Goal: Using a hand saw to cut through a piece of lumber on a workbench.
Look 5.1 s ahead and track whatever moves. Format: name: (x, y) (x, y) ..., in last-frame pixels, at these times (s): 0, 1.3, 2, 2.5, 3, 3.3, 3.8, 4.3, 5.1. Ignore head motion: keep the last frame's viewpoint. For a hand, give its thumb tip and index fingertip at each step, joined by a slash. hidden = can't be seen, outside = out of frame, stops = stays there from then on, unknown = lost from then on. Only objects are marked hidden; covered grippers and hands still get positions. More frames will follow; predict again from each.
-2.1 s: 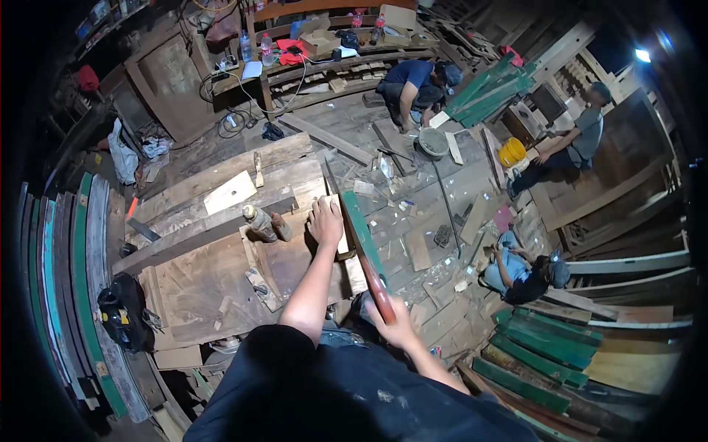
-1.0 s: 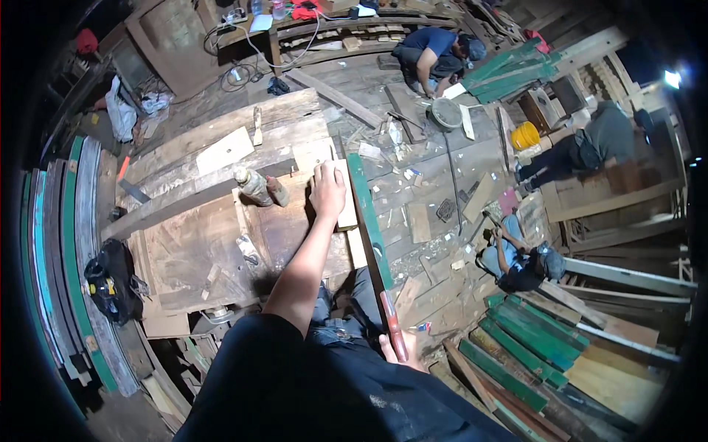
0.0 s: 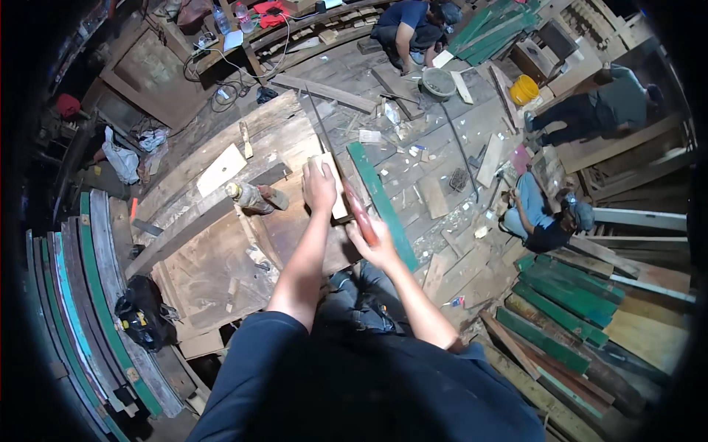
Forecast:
hand saw with red-brown handle: (340, 175) (347, 205) (354, 222) (349, 180) (354, 219) (364, 243) (343, 182) (362, 201) (333, 175)
left hand: (325, 164)/(312, 158) (308, 165)/(295, 161) (316, 162)/(300, 159) (319, 160)/(302, 157) (322, 161)/(305, 156) (316, 163)/(297, 157) (320, 160)/(303, 156) (329, 166)/(310, 162) (319, 163)/(300, 159)
right hand: (351, 230)/(360, 233) (366, 279)/(370, 275) (371, 294)/(378, 291) (357, 239)/(365, 238) (371, 292)/(377, 294) (387, 318)/(389, 315) (360, 250)/(365, 248) (373, 263)/(383, 267) (352, 238)/(362, 242)

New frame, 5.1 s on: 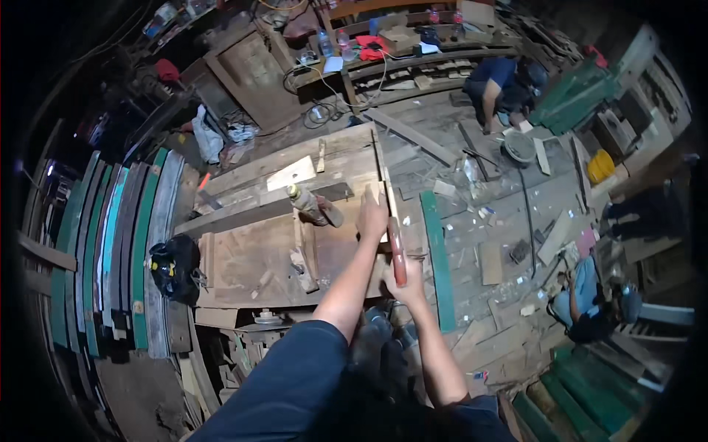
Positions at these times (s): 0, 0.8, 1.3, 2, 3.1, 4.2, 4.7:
hand saw with red-brown handle: (389, 204) (405, 293) (395, 204) (398, 224) (397, 204) (408, 286) (411, 286)
left hand: (382, 193)/(367, 185) (385, 193)/(369, 185) (385, 194)/(370, 186) (391, 197)/(377, 187) (396, 199)/(382, 188) (386, 195)/(372, 186) (384, 194)/(370, 185)
right hand: (389, 267)/(397, 274) (398, 358)/(404, 362) (399, 276)/(408, 285) (394, 293)/(401, 297) (394, 281)/(402, 286) (404, 364)/(414, 370) (411, 362)/(418, 365)

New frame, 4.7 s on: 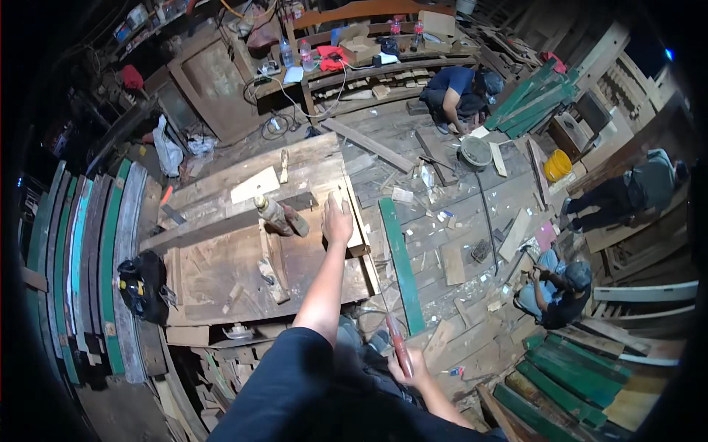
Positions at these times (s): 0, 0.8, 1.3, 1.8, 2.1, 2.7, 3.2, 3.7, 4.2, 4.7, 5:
hand saw with red-brown handle: (378, 287) (380, 275) (382, 272) (356, 216) (388, 283) (387, 306) (370, 270) (350, 209) (358, 227) (371, 288) (359, 232)
right hand: (389, 360)/(397, 362) (391, 343)/(391, 325) (395, 343)/(400, 338) (370, 276)/(379, 277) (402, 353)/(406, 328) (397, 376)/(402, 377) (378, 332)/(384, 333) (356, 269)/(367, 271) (368, 290)/(374, 293) (380, 336)/(378, 341) (366, 291)/(374, 296)

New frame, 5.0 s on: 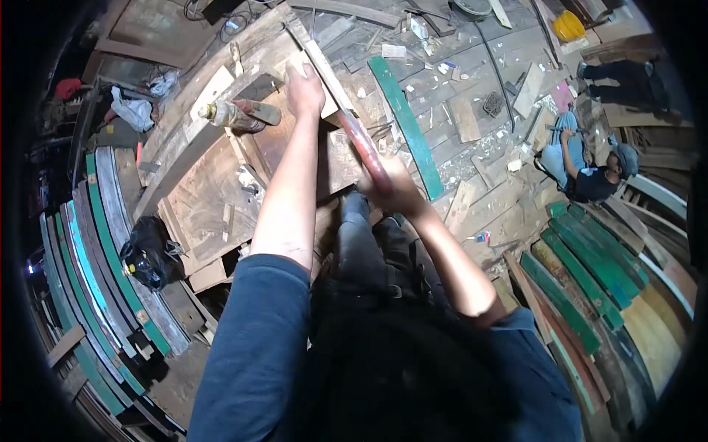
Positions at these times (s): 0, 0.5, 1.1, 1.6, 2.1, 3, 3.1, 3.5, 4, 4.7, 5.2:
hand saw with red-brown handle: (334, 102) (331, 82) (325, 72) (343, 121) (363, 153) (315, 67) (341, 103) (337, 91) (352, 151) (350, 140) (325, 120)
left hand: (306, 62)/(292, 62) (313, 60)/(295, 58) (311, 62)/(294, 61) (302, 66)/(292, 64) (301, 62)/(296, 64) (300, 64)/(297, 62) (301, 63)/(302, 63) (297, 64)/(296, 65) (288, 68)/(286, 69) (290, 65)/(287, 63) (305, 70)/(298, 62)
right hand: (360, 176)/(373, 181) (355, 157)/(364, 156) (352, 149)/(363, 147) (381, 226)/(382, 219) (408, 274)/(407, 268) (342, 158)/(350, 150) (361, 194)/(366, 181) (360, 176)/(370, 172) (395, 256)/(397, 246) (391, 251)/(393, 241) (358, 226)/(363, 207)

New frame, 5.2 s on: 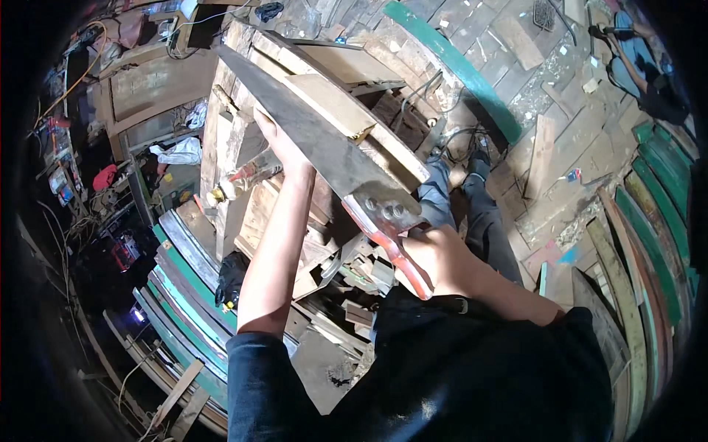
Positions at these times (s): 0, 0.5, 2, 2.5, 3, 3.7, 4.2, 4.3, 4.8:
hand saw with red-brown handle: (330, 160) (323, 160) (345, 160) (474, 161) (505, 181) (515, 188) (526, 205) (526, 203) (526, 193)
pale block of lumber: (319, 108) (325, 104) (319, 108) (312, 96) (313, 110) (284, 159) (294, 165) (283, 167) (292, 158)
left hand: (283, 101)/(274, 92) (257, 113)/(279, 94) (274, 100)/(273, 90) (286, 91)/(281, 87) (279, 107)/(268, 102) (287, 163)/(257, 157) (296, 166)/(266, 156) (276, 162)/(244, 155) (279, 151)/(247, 138)
right hand: (404, 277)/(405, 255) (405, 272)/(409, 260) (414, 256)/(403, 224) (491, 275)/(483, 275) (535, 261)/(540, 250) (527, 230)/(529, 217) (539, 230)/(536, 216) (538, 241)/(537, 227) (536, 244)/(536, 230)

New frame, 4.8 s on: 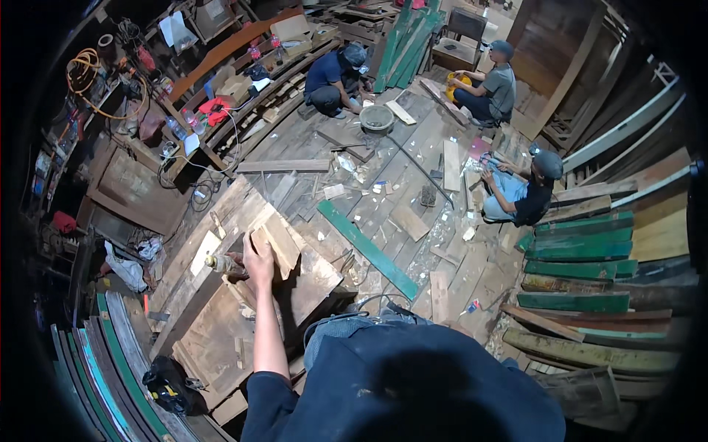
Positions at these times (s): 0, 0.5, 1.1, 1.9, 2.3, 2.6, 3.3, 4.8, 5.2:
hand saw with red-brown handle: (419, 308) (417, 302) (410, 295) (398, 282) (367, 225) (346, 235) (284, 232) (281, 269) (283, 271)
pale block of lumber: (277, 241) (282, 250) (278, 254) (277, 263) stops
small brush: hidden hidden hidden hidden (245, 278) (285, 246) hidden hidden hidden
left hand: (265, 243)/(251, 230) (271, 245)/(255, 231) (274, 244)/(253, 231) (264, 282)/(259, 273) (270, 283)/(274, 280) (290, 253)/(311, 258) (265, 207)/(273, 208) (254, 251)/(260, 245) (254, 253)/(259, 247)
right hand: (440, 339)/(437, 329) (430, 320)/(430, 313) (431, 311)/(436, 308) (409, 295)/(418, 286) (415, 278)/(422, 266) (408, 286)/(412, 258) (361, 310)/(356, 259) (331, 328)/(337, 324) (333, 335)/(338, 327)

